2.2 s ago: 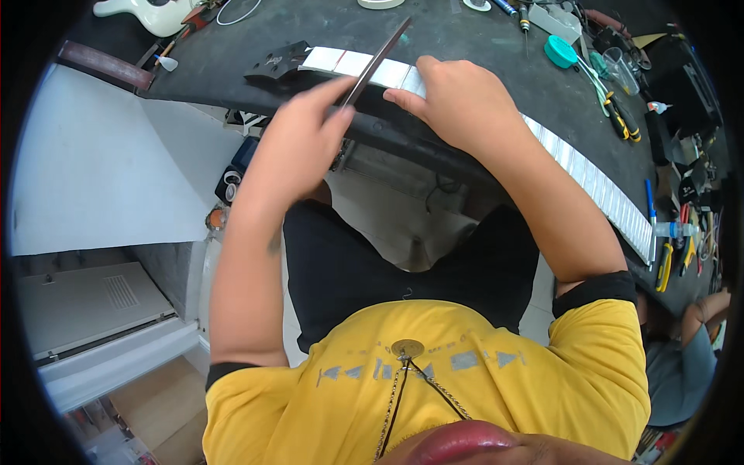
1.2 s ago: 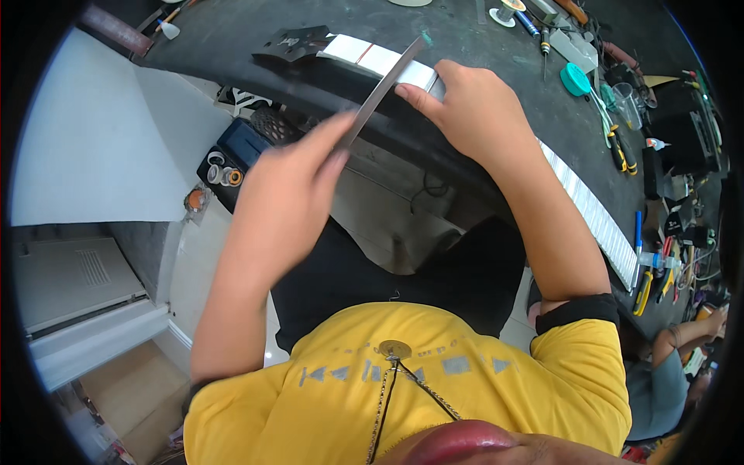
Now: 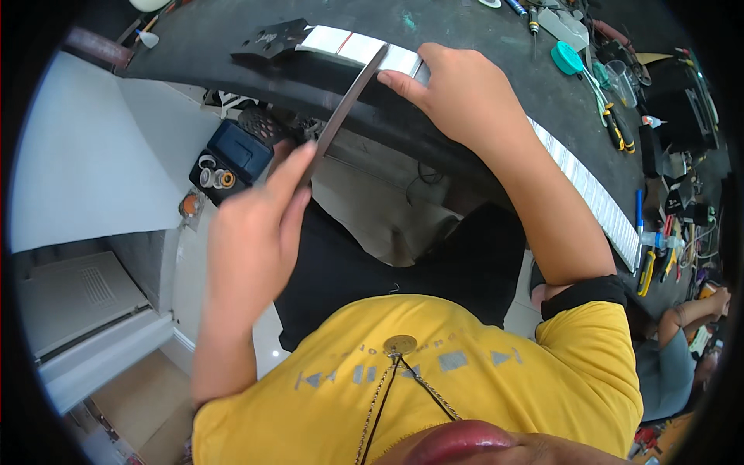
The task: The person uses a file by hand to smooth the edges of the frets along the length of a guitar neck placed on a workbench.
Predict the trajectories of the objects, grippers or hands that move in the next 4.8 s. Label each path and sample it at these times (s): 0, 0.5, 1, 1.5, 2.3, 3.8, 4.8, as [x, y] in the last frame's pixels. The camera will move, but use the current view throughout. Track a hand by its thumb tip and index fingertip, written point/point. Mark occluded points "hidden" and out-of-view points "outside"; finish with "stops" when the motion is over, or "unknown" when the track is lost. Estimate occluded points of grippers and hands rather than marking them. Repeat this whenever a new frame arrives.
long metal hand file: [337, 117] [333, 131] [333, 138] [337, 127] [306, 203] [391, 226] [342, 120]
left hand: [304, 190]/[315, 139] [301, 199]/[310, 150] [301, 202]/[312, 152] [307, 195]/[318, 147] [291, 265]/[290, 226] [374, 242]/[375, 239] [308, 190]/[317, 146]
right hand: [385, 80]/[433, 81] [385, 78]/[434, 80] [387, 79]/[432, 77] [389, 78]/[434, 78] [384, 80]/[431, 77] [402, 97]/[450, 86] [373, 86]/[417, 79]

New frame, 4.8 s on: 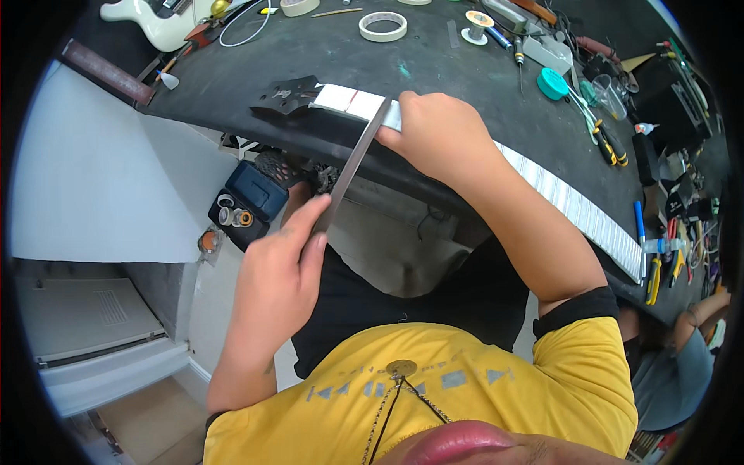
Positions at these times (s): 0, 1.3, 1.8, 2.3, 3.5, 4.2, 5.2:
long metal hand file: [351, 166] [378, 110] [315, 211] [334, 107] [327, 144] [323, 152] [283, 214]
left hand: [324, 227]/[331, 189] [363, 142]/[371, 112] [295, 288]/[298, 243] [314, 144]/[326, 110] [298, 195]/[308, 154] [294, 207]/[302, 166] [264, 272]/[267, 230]
right hand: [378, 133]/[417, 124] [383, 131]/[417, 132] [379, 126]/[418, 129] [353, 122]/[392, 118] [360, 123]/[401, 116] stops

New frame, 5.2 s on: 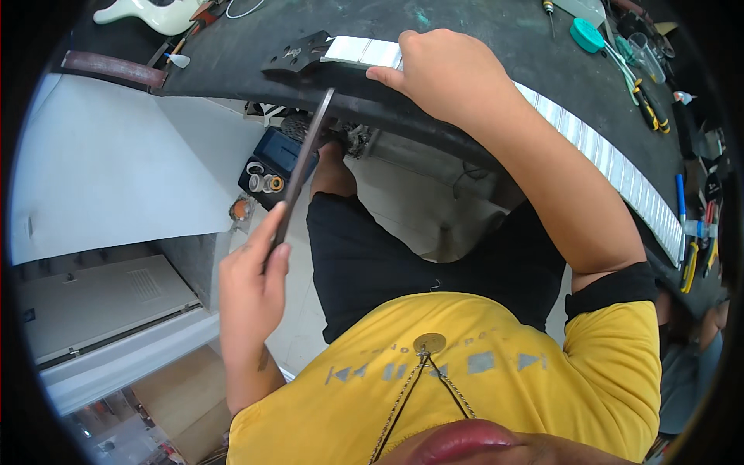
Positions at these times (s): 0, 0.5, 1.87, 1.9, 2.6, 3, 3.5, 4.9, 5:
long metal hand file: [299, 176] [323, 125] [346, 99] [336, 122] [338, 102] [328, 132] [340, 117] [354, 68] [334, 125]
left hand: [282, 238]/[283, 194] [302, 175]/[313, 137] [325, 165]/[328, 126] [318, 176]/[320, 136] [314, 154]/[316, 114] [311, 184]/[313, 142] [324, 176]/[323, 135] [337, 118]/[342, 82] [310, 192]/[315, 148]

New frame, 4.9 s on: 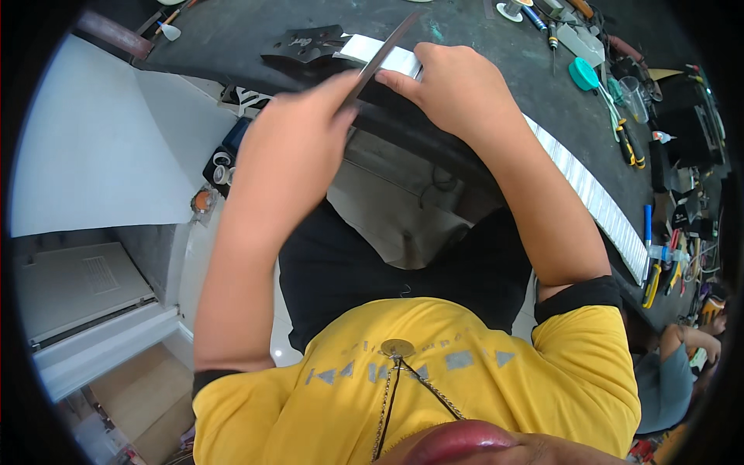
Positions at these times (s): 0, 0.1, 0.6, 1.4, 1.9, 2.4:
long metal hand file: [371, 70] [339, 125] [332, 134] [373, 57] [377, 52] [324, 247]
left hand: [344, 118]/[354, 82] [304, 192]/[318, 146] [302, 214]/[316, 162] [350, 90]/[362, 60] [359, 78]/[368, 54] [308, 294]/[313, 265]

